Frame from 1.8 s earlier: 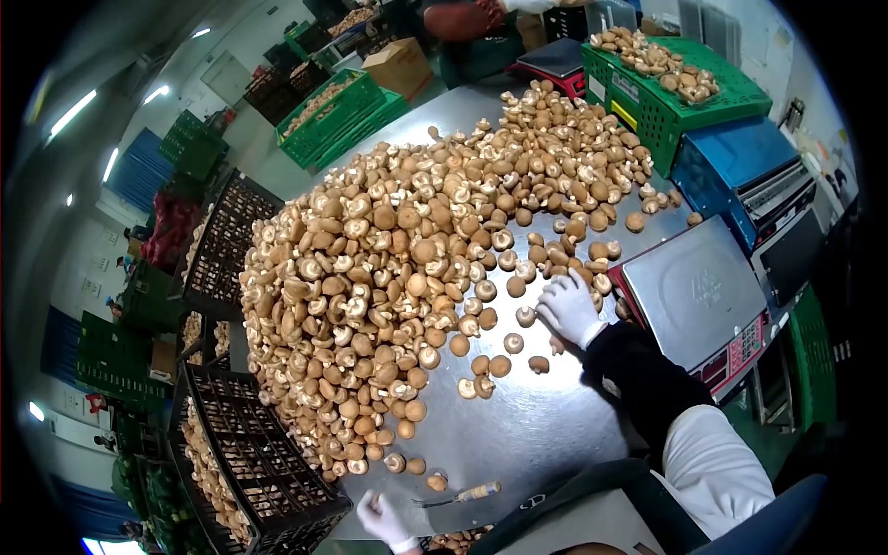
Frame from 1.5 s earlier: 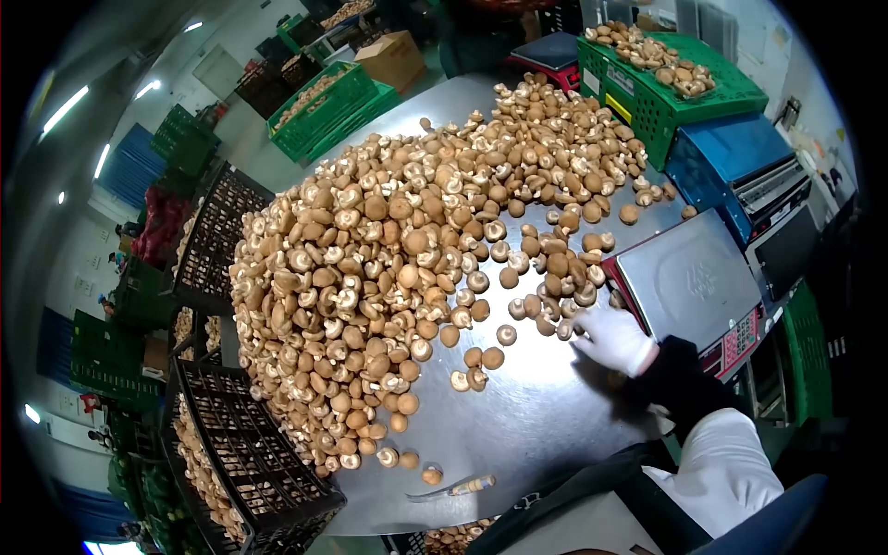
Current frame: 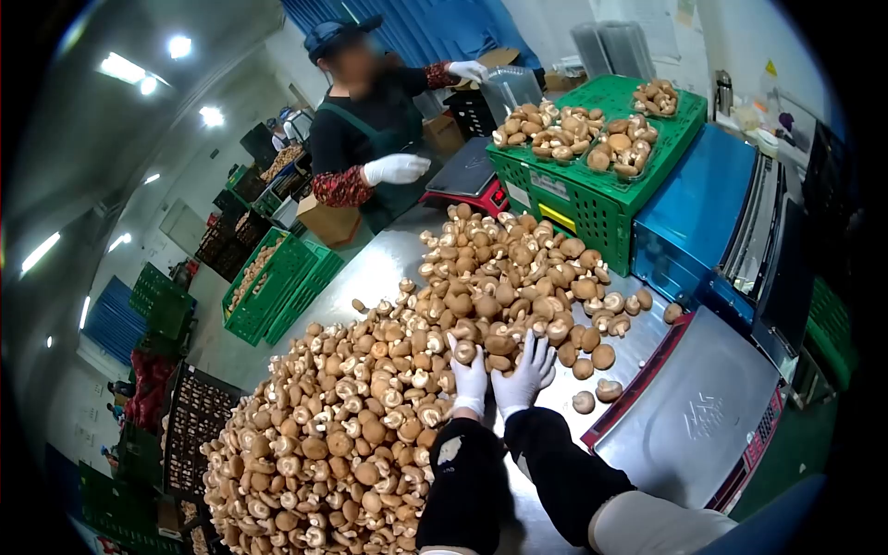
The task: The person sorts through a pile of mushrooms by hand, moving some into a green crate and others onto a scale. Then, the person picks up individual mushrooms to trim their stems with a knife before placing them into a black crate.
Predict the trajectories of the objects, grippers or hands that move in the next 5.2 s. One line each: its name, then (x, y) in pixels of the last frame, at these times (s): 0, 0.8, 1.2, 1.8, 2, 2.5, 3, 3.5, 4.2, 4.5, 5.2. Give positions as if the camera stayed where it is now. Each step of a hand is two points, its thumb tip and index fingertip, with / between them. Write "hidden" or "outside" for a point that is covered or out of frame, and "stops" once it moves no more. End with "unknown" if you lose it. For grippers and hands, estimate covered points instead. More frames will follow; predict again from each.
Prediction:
brown shiitake mushroom: hidden hidden hidden hidden hidden (524, 424) outside hidden hidden hidden hidden
bunch of brown mushrooms: (497, 341) (467, 285) hidden hidden hidden hidden hidden hidden hidden hidden hidden
bunch of brown mushrooms: hidden hidden hidden hidden hidden hidden hidden (406, 539) (413, 492) (441, 531) outside
left hand: (479, 347)/(451, 332) (520, 520)/(514, 496) (522, 520)/(510, 497) (524, 524)/(510, 497) (523, 524)/(510, 498) (530, 510)/(512, 490) outside outside (436, 508)/(409, 497) (461, 554)/(434, 539) outside
right hand: (494, 367)/(530, 332) (492, 265)/(484, 258) (500, 271)/(508, 277) (511, 279)/(511, 266) (507, 280)/(505, 267) (524, 443)/(500, 428) outside (564, 508)/(561, 489) (413, 492)/(406, 462) (467, 533)/(454, 515) outside

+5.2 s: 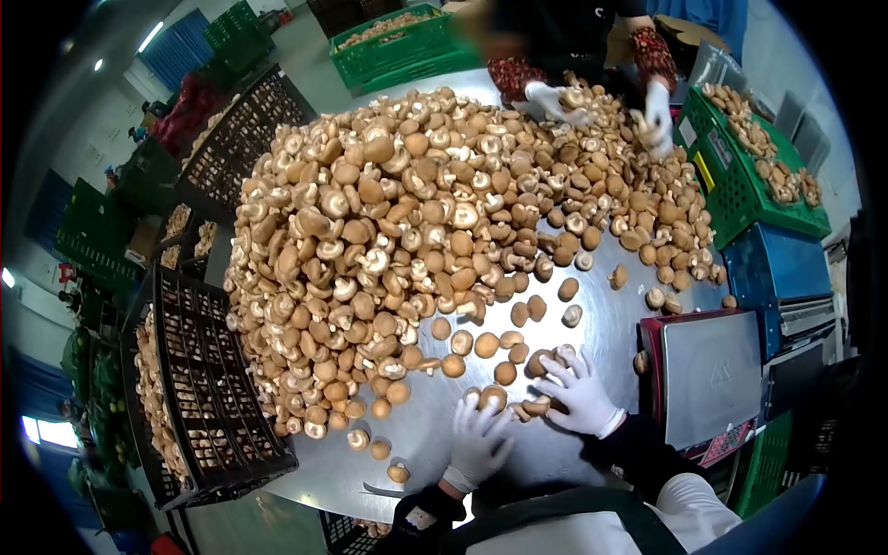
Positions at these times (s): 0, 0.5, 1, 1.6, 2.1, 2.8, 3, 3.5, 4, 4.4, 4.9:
bunch of brown mushrooms: (516, 388) (530, 413) (545, 411) (545, 411) (548, 387) (581, 321) (571, 319) (571, 319) hidden hidden hidden
bunch of brown mushrooms: hidden hidden hidden hidden hidden hidden hidden hidden (378, 399) (368, 395) (449, 403)
left hand: (510, 440)/(509, 409) (519, 415)/(520, 396) (509, 360)/(503, 328) (493, 470)/(462, 412) (534, 409)/(522, 348) (534, 393)/(519, 347) (452, 410)/(429, 384) (446, 499)/(435, 478) (438, 509)/(434, 491) (370, 415)/(338, 400) (434, 449)/(431, 429)
right hand: (549, 413)/(539, 385) (527, 397)/(518, 373) (527, 340)/(523, 305) (581, 473)/(602, 420) (535, 440)/(576, 387) (573, 376)/(582, 348) (504, 467)/(490, 459) (494, 371)/(485, 361) (471, 324)/(444, 305) (382, 407)/(365, 387) (470, 435)/(456, 418)

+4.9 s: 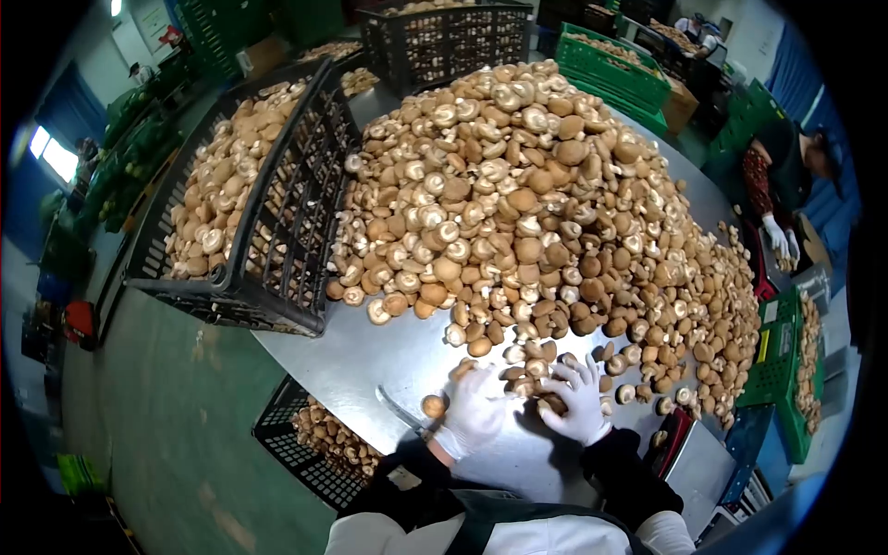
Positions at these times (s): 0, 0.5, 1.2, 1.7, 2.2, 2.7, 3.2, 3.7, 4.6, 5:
curved knife with pale handle: (409, 418) (409, 418) (409, 418) (409, 418) (422, 424) (417, 490) (440, 457) (433, 452) (424, 456) (461, 472)
round brown shiitake mushroom: hidden hidden (611, 391) (475, 465) (395, 471) (415, 475) (391, 484) (383, 469) hidden hidden
bunch of brown mushrooms: (524, 372) (519, 365) (553, 396) (553, 396) (553, 396) (553, 396) (553, 396) (553, 396) (553, 396) (572, 381)
left hand: (506, 403)/(518, 383) (502, 384)/(507, 356) (478, 400)/(483, 376) (464, 472)/(474, 451) (390, 481)/(389, 455) (419, 484)/(412, 462) (383, 491)/(389, 470) (394, 484)/(375, 458) (396, 439)/(372, 396) (460, 382)/(475, 350)
right hand: (542, 408)/(546, 386) (511, 385)/(520, 352) (606, 400)/(614, 383) (486, 490)/(490, 467) (446, 451)/(442, 435) (454, 496)/(447, 486) (467, 463)/(471, 455) (458, 473)/(449, 453) (449, 473)/(441, 459) (532, 414)/(531, 405)

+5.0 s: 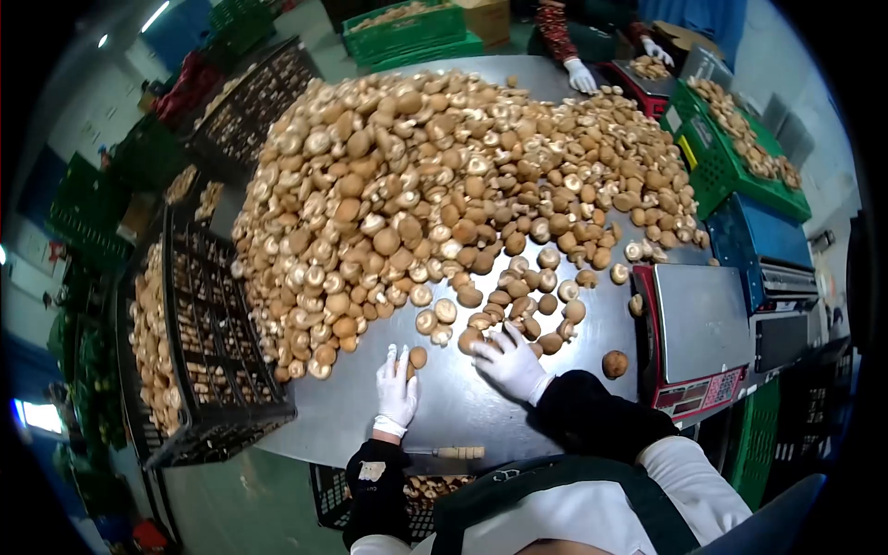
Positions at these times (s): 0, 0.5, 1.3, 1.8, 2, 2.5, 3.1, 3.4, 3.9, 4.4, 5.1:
bunch of brown mushrooms: (516, 314) (542, 292) (560, 282) (569, 278) (575, 284) (567, 289) (566, 283) (591, 235) (618, 170) (614, 149) (603, 130)
left hand: (413, 381)/(404, 349) (525, 330)/(518, 294) (546, 307)/(530, 258) (546, 294)/(544, 249) (563, 269)/(569, 241) (341, 426)/(319, 405) (539, 342)/(514, 277) (578, 273)/(559, 209) (604, 181)/(596, 144) (601, 166)/(588, 127) (467, 238)/(461, 218)
right hand: (485, 368)/(480, 362) (574, 309)/(582, 271) (566, 321)/(610, 284) (573, 339)/(607, 307) (572, 360)/(599, 322) (604, 274)/(604, 263) (552, 351)/(593, 303) (559, 284)/(602, 257) (607, 181)/(633, 182) (607, 144)/(641, 148) (578, 163)/(572, 158)

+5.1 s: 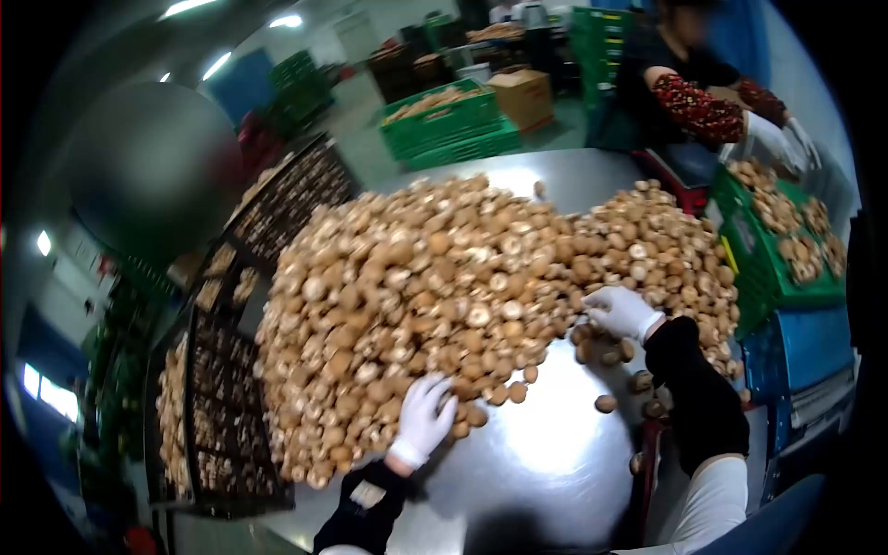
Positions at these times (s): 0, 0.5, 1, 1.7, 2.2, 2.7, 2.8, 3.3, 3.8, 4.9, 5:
shiitake mushroom with pale stem: hidden hidden hidden hidden hidden (483, 504) (458, 547) outside outside outside outside
bunch of brown mushrooms: (479, 388) (474, 408) (469, 446) (476, 471) (491, 470) (498, 455) stops
left hand: (454, 401)/(450, 380) (496, 457)/(492, 421) (484, 478)/(469, 447) (495, 521)/(487, 497) (470, 457)/(459, 432) (474, 539)/(454, 509) outside/(450, 532) outside outside outside outside
right hand: (591, 312)/(586, 302) (497, 441)/(495, 408) (474, 464)/(470, 430) (486, 495)/(473, 468) (500, 394)/(497, 378) (488, 500)/(487, 497) (462, 537)/(461, 535) outside outside outside/(398, 553) outside

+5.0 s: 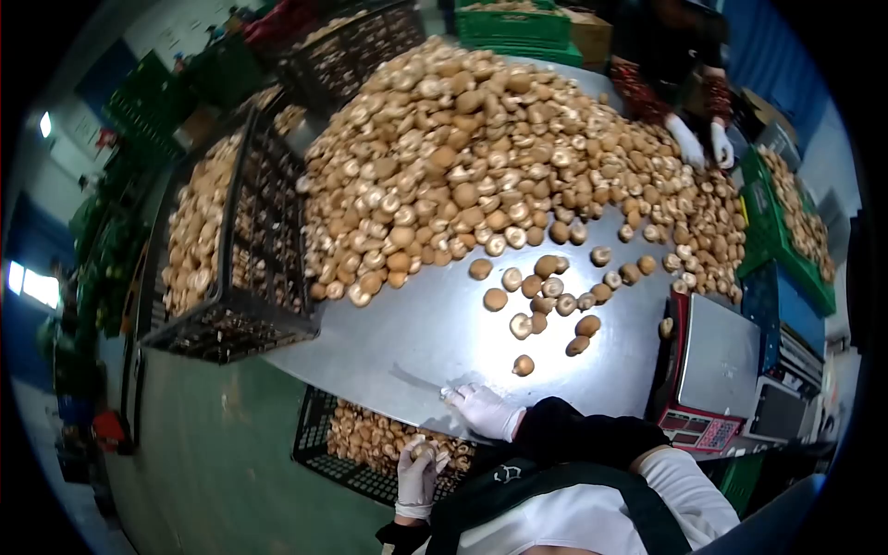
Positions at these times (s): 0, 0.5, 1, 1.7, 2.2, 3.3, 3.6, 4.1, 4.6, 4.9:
bunch of brown mushrooms: (549, 300) (558, 292) (611, 297) (629, 278) (637, 277) (681, 192) (672, 183) hidden hidden hidden
bunch of brown mushrooms: hidden hidden hidden hidden hidden hidden (591, 180) (534, 196) (517, 242) (524, 256)
left hand: (427, 453)/(420, 438) (524, 381)/(508, 345) (611, 317)/(612, 279) (573, 296)/(576, 279) (613, 310)/(610, 270) (669, 198)/(672, 195) (607, 221)/(610, 213) (525, 202)/(508, 181) (490, 254)/(469, 232) (521, 286)/(508, 261)
right hand: (459, 411)/(447, 390) (496, 314)/(494, 295) (626, 245)/(629, 233) (599, 360)/(630, 337) (610, 335)/(657, 317) (687, 198)/(711, 207) (692, 182)/(709, 175) (547, 199)/(557, 174) (545, 208)/(553, 185) (543, 252)/(543, 232)

